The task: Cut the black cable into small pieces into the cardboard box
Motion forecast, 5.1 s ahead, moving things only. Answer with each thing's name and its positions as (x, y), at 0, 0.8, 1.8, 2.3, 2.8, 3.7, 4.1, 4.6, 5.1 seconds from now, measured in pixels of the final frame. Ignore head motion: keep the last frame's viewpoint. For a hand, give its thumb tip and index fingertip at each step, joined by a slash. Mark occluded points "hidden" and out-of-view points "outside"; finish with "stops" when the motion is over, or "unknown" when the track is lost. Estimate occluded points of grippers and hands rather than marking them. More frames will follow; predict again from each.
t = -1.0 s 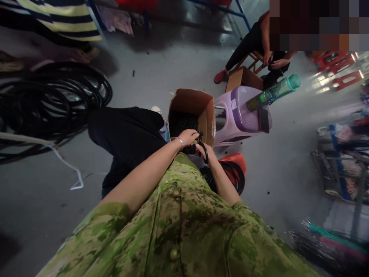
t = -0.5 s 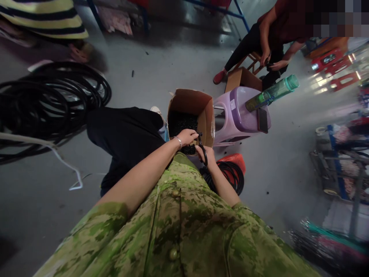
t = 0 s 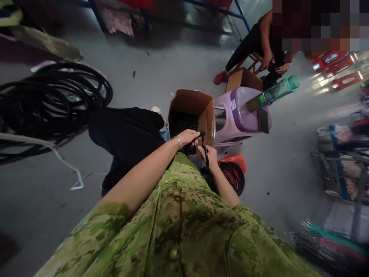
right hand: (198, 146)/(202, 154) (199, 146)/(199, 153) (197, 147)/(199, 153) (194, 147)/(196, 154) (197, 147)/(198, 154) (197, 144)/(197, 149) (198, 145)/(197, 148) (198, 144)/(197, 152) (197, 146)/(198, 156)

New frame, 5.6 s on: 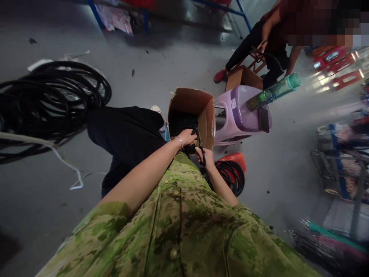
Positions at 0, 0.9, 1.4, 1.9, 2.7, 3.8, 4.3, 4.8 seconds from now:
black scissors: (202, 149) (210, 141) (200, 153) (204, 154) (204, 155) (208, 153) (197, 157) (197, 157)
black cable: (194, 132) (201, 138) (189, 135) (197, 132) (194, 129) stops
left hand: (197, 137)/(197, 140) (200, 145)/(202, 145) (193, 124)/(191, 126) (200, 121)/(200, 124) (199, 119)/(195, 122) (196, 115)/(197, 117) (200, 123)/(201, 121) (202, 129)/(200, 126)
right hand: (196, 147)/(198, 155) (204, 136)/(203, 141) (192, 153)/(194, 154) (195, 150)/(194, 152) (194, 153)/(196, 156) (203, 150)/(204, 154) (190, 154)/(189, 158) (189, 154)/(190, 158)

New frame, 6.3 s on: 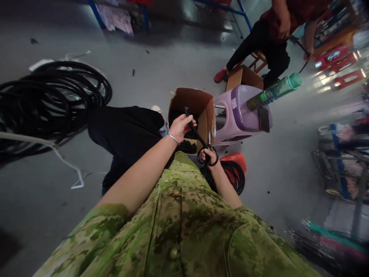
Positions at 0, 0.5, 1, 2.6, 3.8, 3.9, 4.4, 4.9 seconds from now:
black scissors: (209, 152) (214, 155) (199, 157) (202, 159) (199, 158) (198, 158) (207, 150) (207, 147)
black cable: (194, 129) (195, 132) (194, 128) (194, 128) (190, 127) (184, 129) (197, 127) (198, 130)
left hand: (195, 115)/(192, 119) (194, 122)/(191, 125) (186, 113)/(187, 118) (187, 111)/(184, 116) (192, 114)/(194, 119) (186, 112)/(189, 116) (198, 128)/(198, 132) (198, 133)/(202, 131)
right hand: (204, 149)/(204, 152) (209, 150)/(209, 153) (189, 153)/(190, 157) (193, 155)/(194, 158) (189, 156)/(190, 159) (190, 155)/(191, 158) (200, 148)/(200, 150) (200, 148)/(201, 151)

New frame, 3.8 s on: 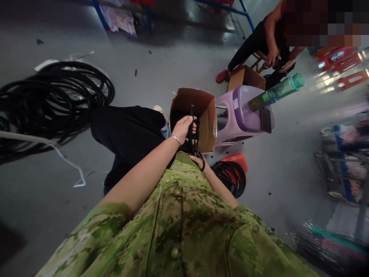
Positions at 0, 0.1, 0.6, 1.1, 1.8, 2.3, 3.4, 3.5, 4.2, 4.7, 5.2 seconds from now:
black scissors: (199, 158) (199, 158) (208, 151) (208, 147) (206, 147) (203, 150) stops
black cable: (191, 127) (186, 129) (198, 127) (199, 130) (199, 133) (197, 134) (198, 135) (198, 134) (199, 137) stops
left hand: (193, 114)/(195, 119) (187, 112)/(191, 116) (199, 129)/(199, 133) (199, 133)/(203, 131) (197, 134)/(201, 133) (195, 136)/(199, 135) (197, 135)/(200, 133) (197, 135)/(201, 132) (197, 139)/(201, 138) (197, 135)/(196, 140) (198, 138)/(196, 142)
right hand: (190, 156)/(191, 159) (191, 155)/(192, 158) (201, 148)/(201, 151) (201, 148)/(202, 151) (199, 146)/(201, 152) (197, 148)/(200, 156) (197, 144)/(198, 150) (197, 144)/(198, 150) (199, 147)/(201, 156) (197, 147)/(199, 155) (197, 146)/(198, 153)

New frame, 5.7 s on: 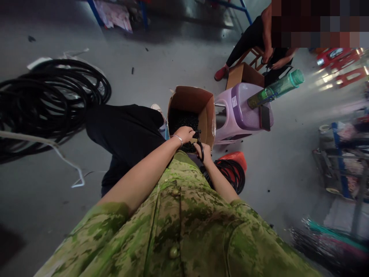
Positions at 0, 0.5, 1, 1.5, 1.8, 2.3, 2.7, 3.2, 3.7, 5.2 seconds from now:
right hand: (194, 143)/(195, 150) (195, 144)/(196, 150) (193, 144)/(196, 151) (198, 147)/(200, 152) (197, 147)/(199, 150) (197, 146)/(198, 149) (197, 147)/(199, 151) (197, 147)/(199, 151) (197, 149)/(200, 156) (197, 145)/(198, 148)

